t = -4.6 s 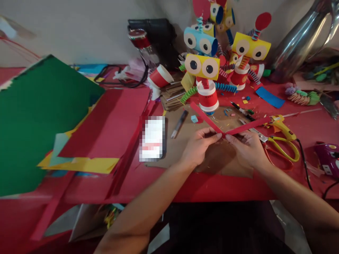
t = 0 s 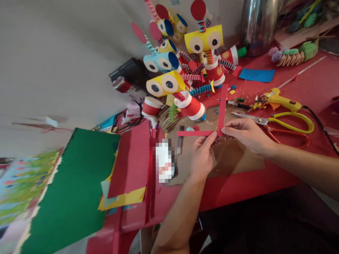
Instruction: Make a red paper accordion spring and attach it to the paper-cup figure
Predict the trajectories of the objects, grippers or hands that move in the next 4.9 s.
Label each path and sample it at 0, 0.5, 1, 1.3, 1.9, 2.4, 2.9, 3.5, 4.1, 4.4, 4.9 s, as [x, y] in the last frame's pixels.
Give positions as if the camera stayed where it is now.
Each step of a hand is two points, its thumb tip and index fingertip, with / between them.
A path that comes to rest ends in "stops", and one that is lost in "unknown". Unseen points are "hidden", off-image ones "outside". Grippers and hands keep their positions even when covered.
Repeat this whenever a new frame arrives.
right hand: [218, 131]/[220, 137] [220, 130]/[219, 133] [222, 128]/[222, 136] [222, 128]/[222, 135] [217, 136]/[220, 139] [215, 138]/[221, 140] [217, 142]/[215, 138] [216, 138]/[217, 137] [215, 137]/[222, 141] [215, 139]/[221, 140] [215, 136]/[224, 140]

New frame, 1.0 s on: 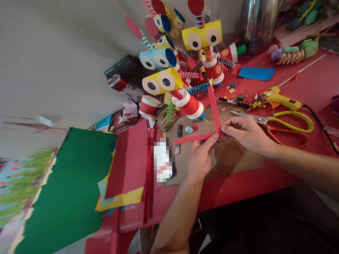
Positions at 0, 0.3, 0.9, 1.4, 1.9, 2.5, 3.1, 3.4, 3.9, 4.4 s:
left hand: [221, 133]/[218, 134] [219, 133]/[216, 135] [217, 130]/[217, 133] [218, 132]/[216, 134] [215, 131]/[211, 131] [217, 130]/[212, 134] [218, 132]/[215, 134] [218, 131]/[214, 134] [219, 132]/[215, 136] [221, 133]/[218, 133]
right hand: [221, 127]/[221, 135] [221, 128]/[221, 135] [216, 136]/[219, 139] [214, 137]/[220, 140] [216, 142]/[214, 137] [215, 138]/[216, 137] [214, 137]/[221, 141] [214, 139]/[220, 139] [214, 136]/[224, 140] [218, 134]/[223, 135]

